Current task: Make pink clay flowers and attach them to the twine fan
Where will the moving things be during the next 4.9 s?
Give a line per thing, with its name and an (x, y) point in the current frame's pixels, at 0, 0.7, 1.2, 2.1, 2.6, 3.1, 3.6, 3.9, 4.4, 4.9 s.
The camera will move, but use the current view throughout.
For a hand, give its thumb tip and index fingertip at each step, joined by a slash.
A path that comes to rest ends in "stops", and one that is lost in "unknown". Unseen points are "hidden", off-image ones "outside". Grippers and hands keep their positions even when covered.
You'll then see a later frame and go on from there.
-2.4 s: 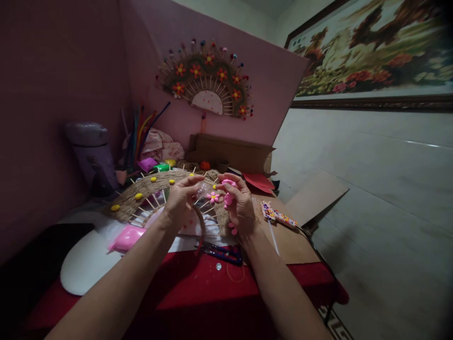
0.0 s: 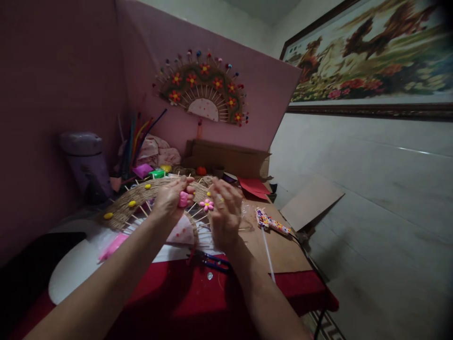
pink clay lump: (185, 198) (190, 192) (181, 203) (180, 207) (191, 196) (180, 203) (182, 200) (184, 200) (179, 206) (190, 200)
left hand: (191, 172)/(194, 179) (188, 186)/(190, 182) (185, 186)/(187, 193) (184, 182)/(186, 198) (187, 183)/(188, 189) (185, 186)/(188, 190) (181, 181)/(185, 194) (186, 190)/(190, 189) (178, 180)/(177, 205) (190, 186)/(195, 189)
right hand: (218, 209)/(213, 187) (259, 195)/(244, 198) (211, 206)/(205, 189) (218, 201)/(211, 186) (246, 187)/(246, 193) (259, 188)/(246, 193) (252, 189)/(241, 195) (246, 190)/(236, 197) (232, 194)/(225, 202) (235, 185)/(231, 192)

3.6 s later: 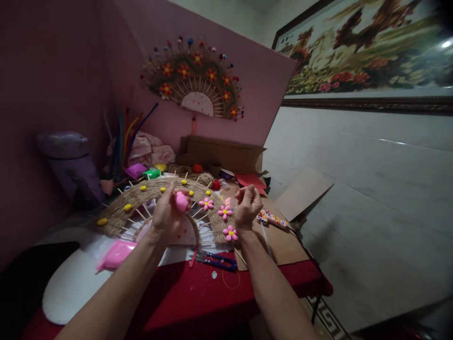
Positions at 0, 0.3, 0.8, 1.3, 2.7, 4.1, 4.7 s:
pink clay lump: (181, 201) (183, 201) (179, 208) (190, 201) hidden (197, 208) (191, 211)
left hand: (180, 182)/(184, 195) (185, 191)/(189, 189) (176, 181)/(177, 207) (190, 187)/(194, 190) (197, 191)/(187, 212) (201, 194)/(202, 194) (195, 191)/(202, 198)
right hand: (253, 186)/(241, 193) (246, 188)/(236, 195) (232, 193)/(225, 201) (235, 183)/(231, 191) (242, 175)/(237, 184) (221, 196)/(213, 200) (206, 210)/(201, 202)

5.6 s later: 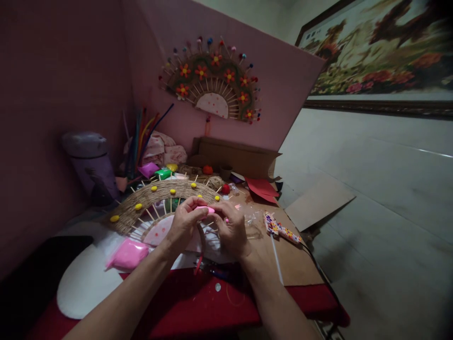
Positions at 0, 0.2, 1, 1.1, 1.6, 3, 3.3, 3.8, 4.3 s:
pink clay lump: (206, 211) (208, 211) (203, 216) (202, 217) (195, 216) (200, 223) stops
small pink clay petal: hidden hidden hidden hidden (223, 205) (214, 211) stops
left hand: (209, 208)/(205, 205) (212, 208)/(209, 207) (212, 214)/(203, 213) (211, 215)/(204, 213) (209, 203)/(207, 206) (214, 208)/(210, 217) (212, 205)/(211, 215) (215, 207)/(212, 216) (213, 207)/(214, 208)
right hand: (210, 214)/(208, 209) (213, 213)/(210, 210) (209, 217)/(207, 215) (209, 217)/(207, 218) (221, 205)/(220, 203) (213, 213)/(212, 210) (215, 211)/(213, 209) (212, 215)/(211, 208) (215, 209)/(215, 207)

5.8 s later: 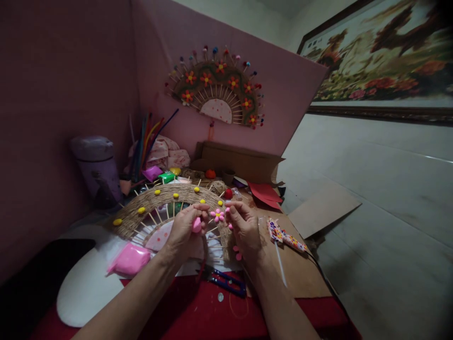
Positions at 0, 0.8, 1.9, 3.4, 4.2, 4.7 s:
pink clay lump: (197, 225) (202, 215) (205, 233) stops
small pink clay petal: (228, 210) (221, 214) (216, 217) (216, 216) stops
left hand: (207, 213)/(208, 208) (200, 210)/(204, 203) (216, 210)/(215, 225) (217, 212)/(213, 222) stops
right hand: (230, 207)/(227, 206) (223, 213)/(220, 214) (217, 218)/(218, 216) (217, 217)/(217, 214) stops

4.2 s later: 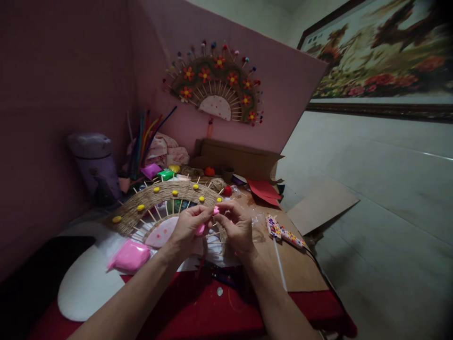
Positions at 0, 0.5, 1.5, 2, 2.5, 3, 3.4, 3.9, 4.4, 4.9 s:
small pink clay petal: (216, 210) (217, 210) (214, 213) (214, 212) (215, 212) (227, 200) stops
left hand: (217, 210)/(212, 218) (218, 210)/(215, 218) (214, 208)/(210, 218) (215, 208)/(212, 216) (215, 209)/(212, 215) (211, 208)/(211, 211) (205, 215)/(203, 220) (202, 218)/(202, 222) (201, 217)/(203, 219) (202, 218)/(205, 218)
right hand: (215, 213)/(216, 208) (217, 211)/(217, 208) (217, 214)/(214, 212) (217, 214)/(214, 211) (217, 213)/(214, 212) (227, 201)/(227, 201) (226, 197)/(225, 198) (225, 200)/(225, 201) (223, 200)/(223, 201) (232, 206)/(223, 201)

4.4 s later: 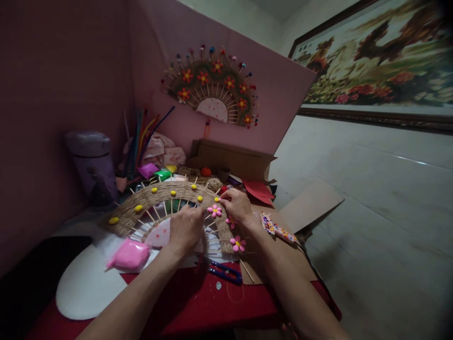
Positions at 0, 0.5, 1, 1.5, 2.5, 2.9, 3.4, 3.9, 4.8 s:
left hand: (200, 215)/(202, 218) (200, 217)/(203, 216) (202, 216)/(204, 217) (203, 215)/(203, 220) (203, 216)/(203, 222) (202, 216)/(203, 221) (202, 216)/(203, 222) (203, 216)/(203, 221) (204, 194)/(206, 198)
right hand: (221, 199)/(220, 201) (229, 204)/(220, 200) (231, 205)/(222, 201) (229, 207)/(221, 201) (222, 199)/(221, 199) (221, 199)/(219, 199) (232, 204)/(220, 201) (232, 206)/(220, 201) (208, 213)/(203, 201)

